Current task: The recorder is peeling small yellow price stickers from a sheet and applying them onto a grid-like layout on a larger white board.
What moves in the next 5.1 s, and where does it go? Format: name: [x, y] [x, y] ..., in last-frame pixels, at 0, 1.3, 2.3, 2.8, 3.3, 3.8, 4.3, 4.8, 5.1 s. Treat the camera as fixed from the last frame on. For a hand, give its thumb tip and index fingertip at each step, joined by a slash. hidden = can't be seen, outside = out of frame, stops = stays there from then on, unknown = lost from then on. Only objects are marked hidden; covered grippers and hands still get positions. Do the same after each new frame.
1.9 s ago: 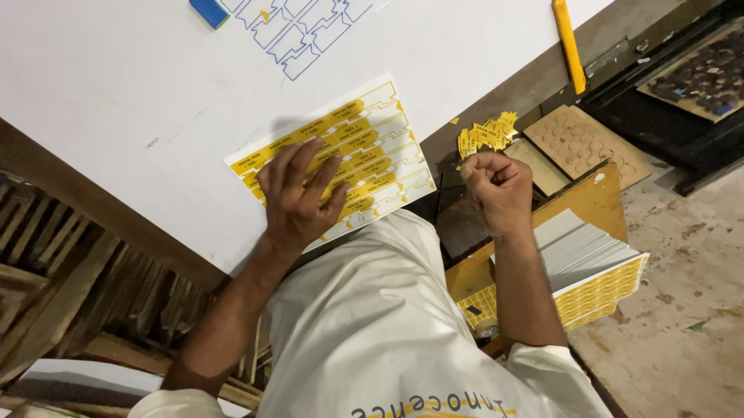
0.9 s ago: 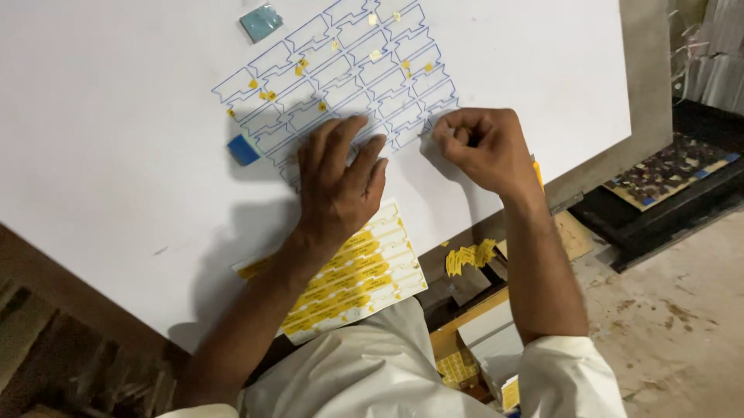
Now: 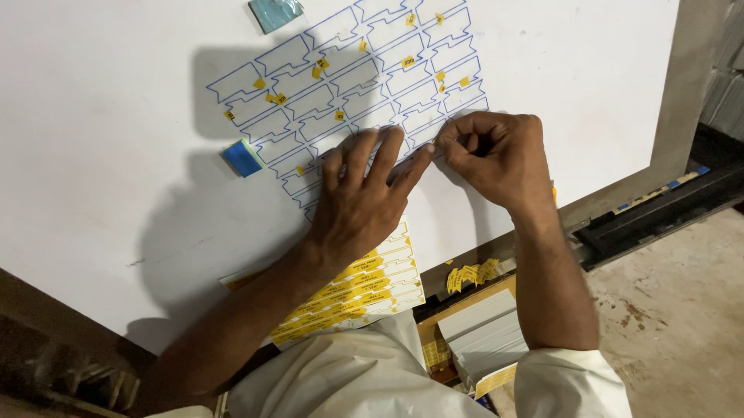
sheet of yellow price stickers: [331, 283] [331, 283] [356, 311] [356, 310] [382, 328] [375, 324] stops
left hand: [400, 181]/[423, 147] [398, 184]/[428, 150] [385, 343]/[392, 332] [385, 342]/[389, 338] [386, 355]/[393, 348] [387, 365]/[393, 360] [387, 366]/[392, 363] stops
right hand: [447, 141]/[444, 144] [468, 137]/[479, 143] [406, 324]/[405, 302] [397, 325]/[399, 308] [409, 364]/[406, 324] [393, 352]/[400, 317] [393, 349]/[396, 320] [387, 350]/[396, 323] [384, 349]/[395, 324]

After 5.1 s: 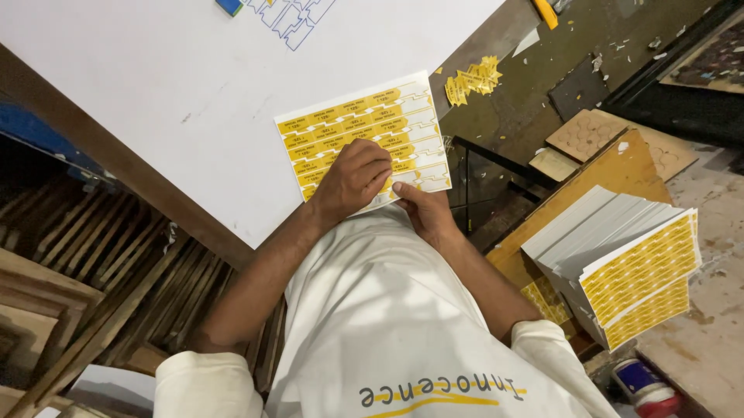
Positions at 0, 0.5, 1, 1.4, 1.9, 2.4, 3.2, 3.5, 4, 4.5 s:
sheet of yellow price stickers: [366, 145] [363, 152] [361, 151] [362, 153] [365, 148] [359, 148] [355, 149] [357, 150] [346, 150] [348, 150]
small yellow price sticker: hidden [380, 180] [401, 167] [399, 166] [415, 182] [480, 85] hidden hidden hidden hidden
left hand: [389, 175]/[389, 170] [388, 165]/[386, 161] [393, 175]/[391, 175] [387, 176]/[388, 174] [405, 194]/[406, 193] [380, 166]/[380, 142] [390, 171]/[392, 163] [393, 167]/[392, 161] [381, 161]/[380, 153] [383, 162]/[377, 154]
right hand: [397, 186]/[404, 166] [400, 172]/[400, 158] [405, 170]/[402, 155] [410, 170]/[409, 153] [425, 183]/[428, 171] [476, 86]/[516, 59] [404, 175]/[403, 153] [406, 176]/[406, 153] [405, 157]/[416, 138] [392, 155]/[392, 153]

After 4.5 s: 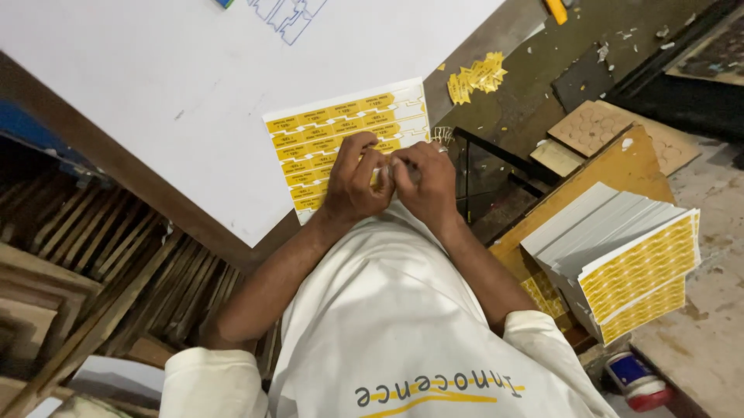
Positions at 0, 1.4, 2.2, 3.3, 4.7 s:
small yellow price sticker: hidden [404, 150] [405, 149] [419, 132] hidden
left hand: [386, 165]/[380, 157] [398, 161]/[399, 145] [402, 155]/[400, 154] [395, 160]/[391, 150] [387, 162]/[396, 156]
right hand: [396, 158]/[397, 156] [418, 161]/[416, 146] [418, 165]/[418, 141] [435, 134]/[434, 138] [415, 170]/[410, 144]

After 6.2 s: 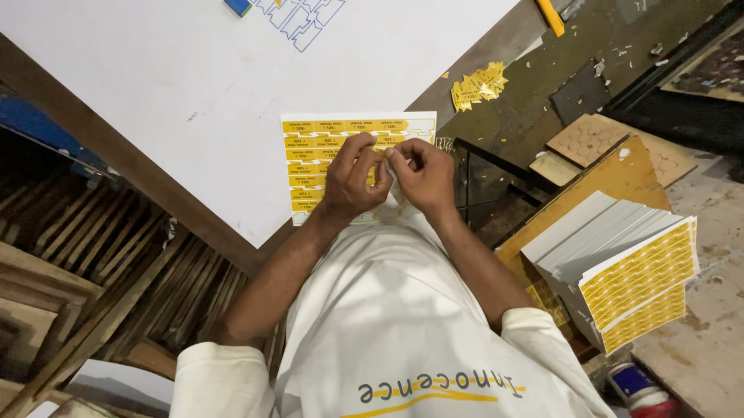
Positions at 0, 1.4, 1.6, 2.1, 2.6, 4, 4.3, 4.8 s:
small yellow price sticker: hidden [395, 146] [391, 149] [390, 151] [391, 150] [394, 143] [465, 83] hidden
left hand: [380, 160]/[376, 153] [389, 158]/[390, 143] [391, 157]/[391, 145] [389, 159]/[388, 154] [389, 157]/[389, 147] [387, 164]/[380, 159] [375, 152]/[372, 131] [374, 148]/[375, 131]
right hand: [391, 150]/[393, 151] [416, 165]/[411, 149] [409, 167]/[404, 147] [407, 169]/[405, 141] [408, 157]/[406, 137] [392, 150]/[392, 148] [465, 87]/[470, 81] [481, 94]/[485, 85]

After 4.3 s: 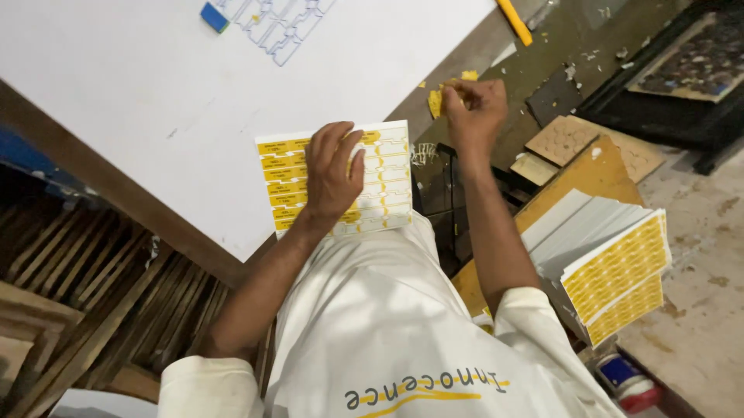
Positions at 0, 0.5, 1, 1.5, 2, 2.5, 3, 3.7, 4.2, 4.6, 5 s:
small yellow price sticker: [367, 136] [367, 136] [367, 136] [367, 140] [372, 144] [371, 144] [367, 141] hidden hidden [379, 138] [468, 83]
left hand: [362, 156]/[359, 135] [361, 151]/[361, 134] [362, 147]/[368, 140] [367, 149]/[369, 139] [367, 150]/[368, 142] [367, 153]/[369, 147] [365, 145]/[364, 141] [366, 141]/[363, 130] [338, 142]/[336, 138] [370, 158]/[361, 153] [319, 169]/[326, 156]
right hand: [449, 90]/[453, 84] [465, 96]/[468, 87] [406, 164]/[408, 167] [397, 164]/[385, 134] [394, 164]/[385, 133] [394, 161]/[386, 132] [389, 156]/[390, 135] [386, 147]/[394, 131] [387, 146]/[393, 135] [391, 136]/[390, 141] [465, 83]/[469, 93]

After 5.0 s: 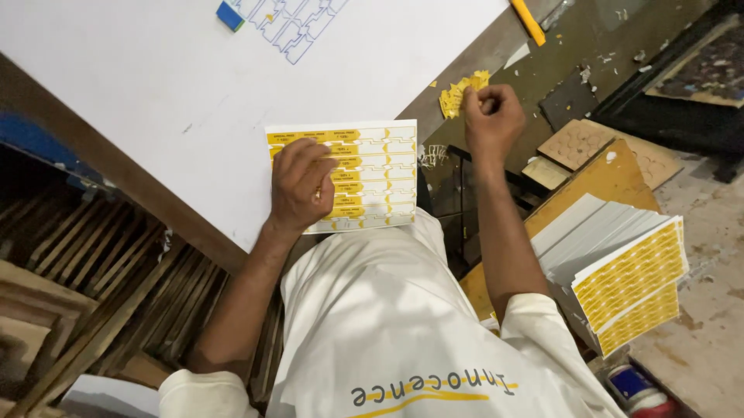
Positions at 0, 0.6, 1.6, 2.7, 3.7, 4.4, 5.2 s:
sheet of yellow price stickers: [345, 178] [344, 136] [337, 138] [352, 146] [337, 152] [334, 155] [358, 156]
small yellow price sticker: hidden hidden hidden [372, 192] [347, 193] [382, 170] hidden
left hand: [324, 173]/[331, 160] [343, 166]/[319, 131] [387, 202]/[380, 176] [376, 190]/[373, 178] [339, 193]/[336, 190] [372, 195]/[366, 189] [371, 191]/[364, 177]
right hand: [471, 89]/[475, 98] [374, 201]/[374, 195] [402, 190]/[401, 184] [389, 185]/[390, 175] [387, 178]/[389, 169] [396, 173]/[403, 159] [391, 188]/[390, 171]

